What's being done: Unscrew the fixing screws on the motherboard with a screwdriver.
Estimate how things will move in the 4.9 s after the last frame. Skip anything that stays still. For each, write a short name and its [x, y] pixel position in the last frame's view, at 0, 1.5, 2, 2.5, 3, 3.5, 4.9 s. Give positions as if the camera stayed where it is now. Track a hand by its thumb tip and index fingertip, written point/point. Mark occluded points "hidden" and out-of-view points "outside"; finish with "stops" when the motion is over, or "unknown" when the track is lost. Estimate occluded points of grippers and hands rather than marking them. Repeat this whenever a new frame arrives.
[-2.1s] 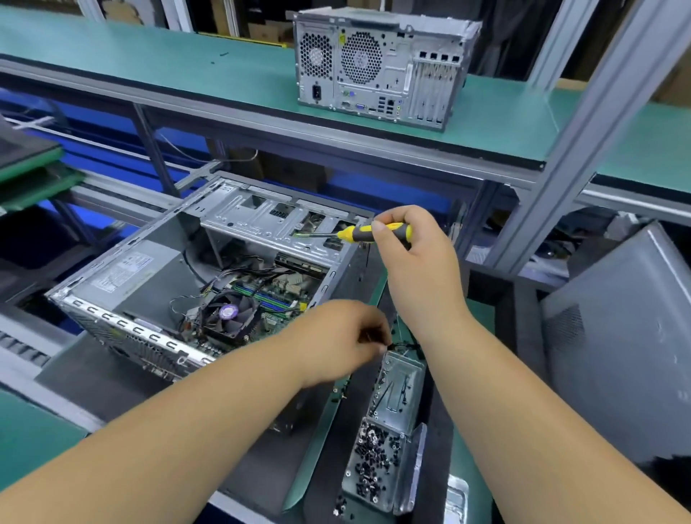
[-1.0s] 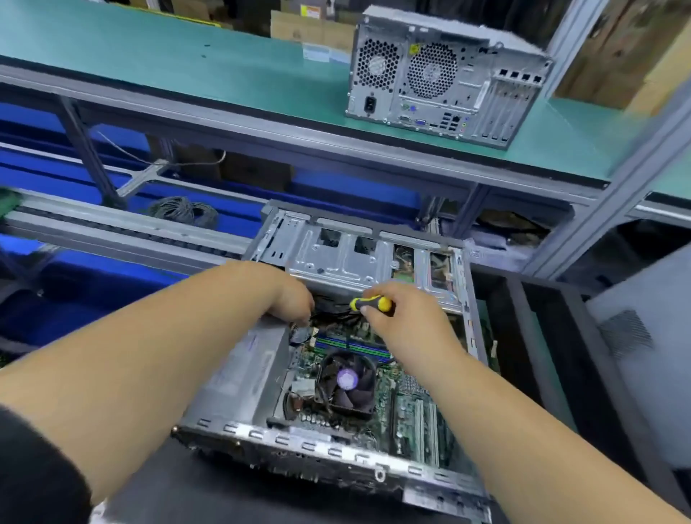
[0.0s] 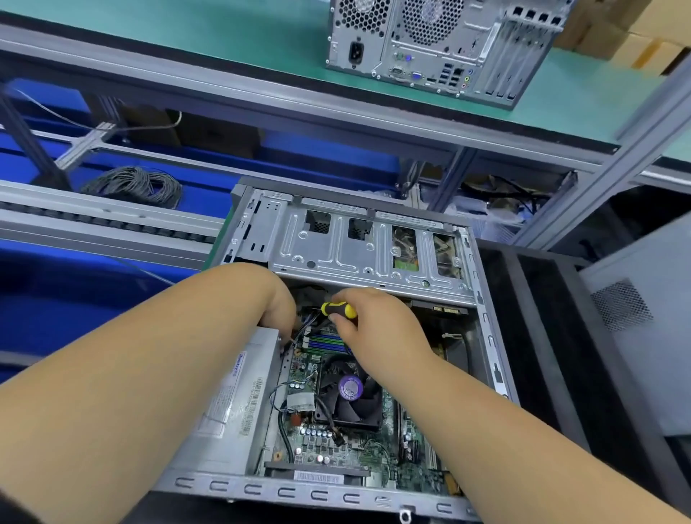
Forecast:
yellow and black screwdriver: [331, 309] [311, 300] [307, 299] [311, 296] [310, 295] [316, 295] [315, 295]
left hand: [282, 341]/[291, 325] [274, 323]/[275, 318] [280, 328]/[277, 320] [278, 324]/[276, 321] [280, 328]/[278, 322] [280, 316]/[276, 321] [282, 317]/[279, 321]
right hand: [331, 310]/[331, 290] [316, 301]/[310, 289] [314, 303]/[311, 293] [310, 303]/[312, 291] [313, 300]/[313, 289] stops

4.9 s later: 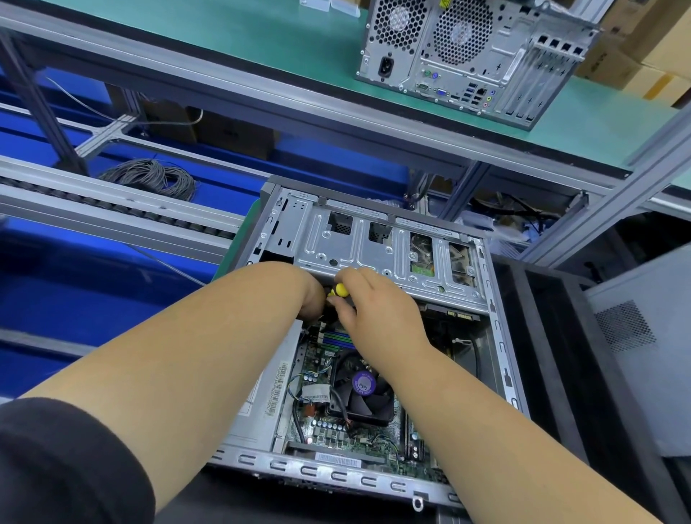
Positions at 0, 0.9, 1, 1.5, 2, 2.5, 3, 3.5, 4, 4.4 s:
right hand: [335, 297]/[341, 284] [320, 302]/[334, 290] [327, 302]/[336, 287] [325, 297]/[328, 287] [327, 300]/[335, 293] [329, 301]/[340, 290] [329, 304]/[332, 291] [333, 308]/[332, 295] stops

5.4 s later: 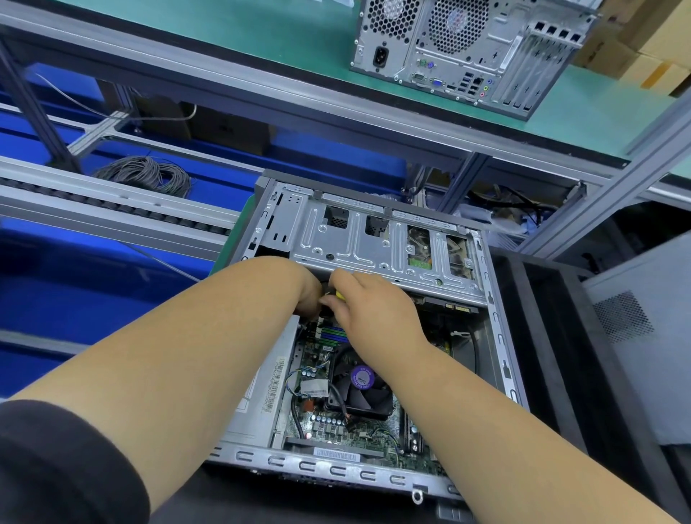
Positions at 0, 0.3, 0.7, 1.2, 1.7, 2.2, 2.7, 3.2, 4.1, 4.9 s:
yellow and black screwdriver: [337, 295] [329, 292] [333, 293] [345, 289] [353, 297] [434, 275] [563, 300] [644, 367] [497, 408] [566, 378]
left hand: [306, 309]/[297, 312] [303, 316]/[296, 315] [301, 317]/[295, 314] [283, 307]/[272, 311] [328, 312]/[309, 321] [331, 313]/[331, 325] [525, 372]/[536, 384] [651, 437]/[635, 433] [582, 405]/[600, 415] [576, 382]/[582, 378]
right hand: [327, 297]/[341, 291] [340, 301]/[340, 289] [334, 297]/[337, 286] [352, 285]/[354, 278] [365, 293]/[368, 283] [484, 261]/[479, 271] [583, 320]/[574, 319] [632, 396]/[636, 374] [498, 432]/[502, 415] [517, 409]/[501, 387]

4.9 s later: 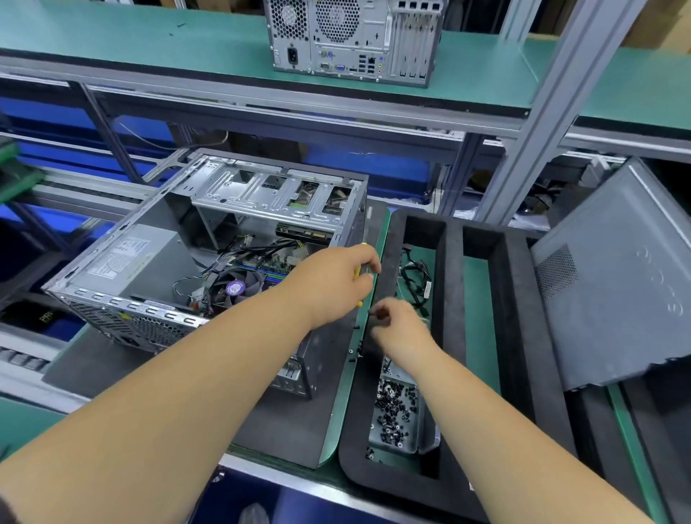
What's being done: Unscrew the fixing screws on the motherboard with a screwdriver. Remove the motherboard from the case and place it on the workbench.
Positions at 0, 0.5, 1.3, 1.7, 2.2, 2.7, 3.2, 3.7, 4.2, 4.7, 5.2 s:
yellow and black screwdriver: [361, 270] [367, 257] [368, 259] [367, 261] [369, 262] [372, 273] [376, 316] [358, 355] hidden hidden hidden
green motherboard with CPU fan: [257, 285] [257, 285] [257, 285] [257, 285] [257, 285] [257, 285] [257, 285] [257, 285] [257, 285] [248, 297] [249, 292]
left hand: [369, 273]/[379, 272] [369, 281]/[382, 278] [372, 282]/[382, 280] [370, 285]/[382, 281] [372, 285]/[381, 282] [379, 300]/[387, 285] [363, 279]/[368, 230] [223, 239]/[230, 236] [204, 241]/[217, 245] [217, 245]/[223, 249] [214, 246]/[220, 247]
right hand: [376, 327]/[370, 311] [356, 350]/[358, 341] [380, 345]/[385, 343] [370, 353]/[365, 349] [380, 367]/[366, 342] [393, 314]/[386, 317] [377, 318]/[375, 322] [355, 340]/[369, 336] [230, 284]/[239, 261] [231, 315]/[249, 266] [234, 294]/[252, 246]

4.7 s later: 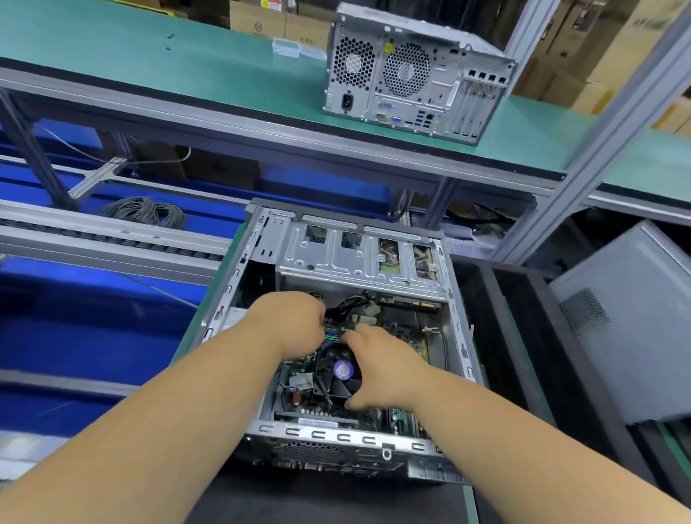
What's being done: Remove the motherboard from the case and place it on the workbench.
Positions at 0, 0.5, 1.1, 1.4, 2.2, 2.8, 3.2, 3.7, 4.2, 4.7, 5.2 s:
green motherboard with CPU fan: [356, 378] [355, 371] [354, 370] [351, 368] [357, 360] [361, 365] [359, 372] [357, 368] [359, 361] [367, 356] [369, 356]
left hand: [317, 322]/[317, 324] [312, 323]/[313, 321] [316, 325]/[315, 315] [315, 326]/[316, 319] [303, 377]/[296, 380] [297, 382]/[311, 366] [305, 376]/[312, 389] [312, 388]/[305, 395] [297, 401]/[316, 374] [303, 382]/[317, 373] [298, 392]/[312, 383]
right hand: [347, 403]/[345, 340] [342, 377]/[342, 315] [337, 373]/[337, 309] [337, 365]/[336, 304] [365, 407]/[358, 397] [391, 401]/[404, 409] [340, 380]/[343, 313] [336, 358]/[344, 307] [347, 327]/[349, 295] [368, 322]/[360, 301] [420, 410]/[409, 374]

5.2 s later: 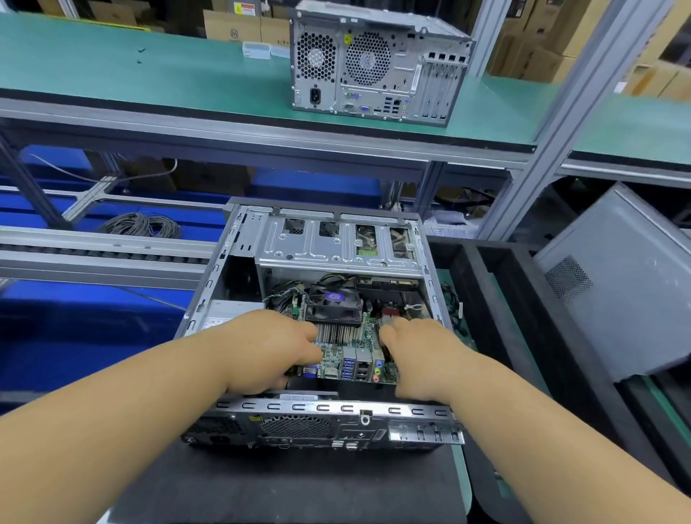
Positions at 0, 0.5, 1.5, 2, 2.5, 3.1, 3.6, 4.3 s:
green motherboard with CPU fan: [349, 334] [344, 329] [340, 329] [345, 336] [352, 339] [353, 328] [357, 346] [390, 330]
left hand: [282, 372]/[294, 362] [272, 362]/[276, 353] [273, 362]/[279, 357] [270, 362]/[283, 355] [271, 358]/[287, 347] [273, 337]/[289, 324] [264, 344]/[280, 332] [289, 250]/[272, 198]
right hand: [402, 381]/[390, 348] [390, 380]/[386, 354] [389, 383]/[372, 336] [410, 395]/[392, 351] [371, 318]/[361, 298] [327, 299]/[339, 288] [325, 318]/[329, 327] [365, 265]/[364, 279]

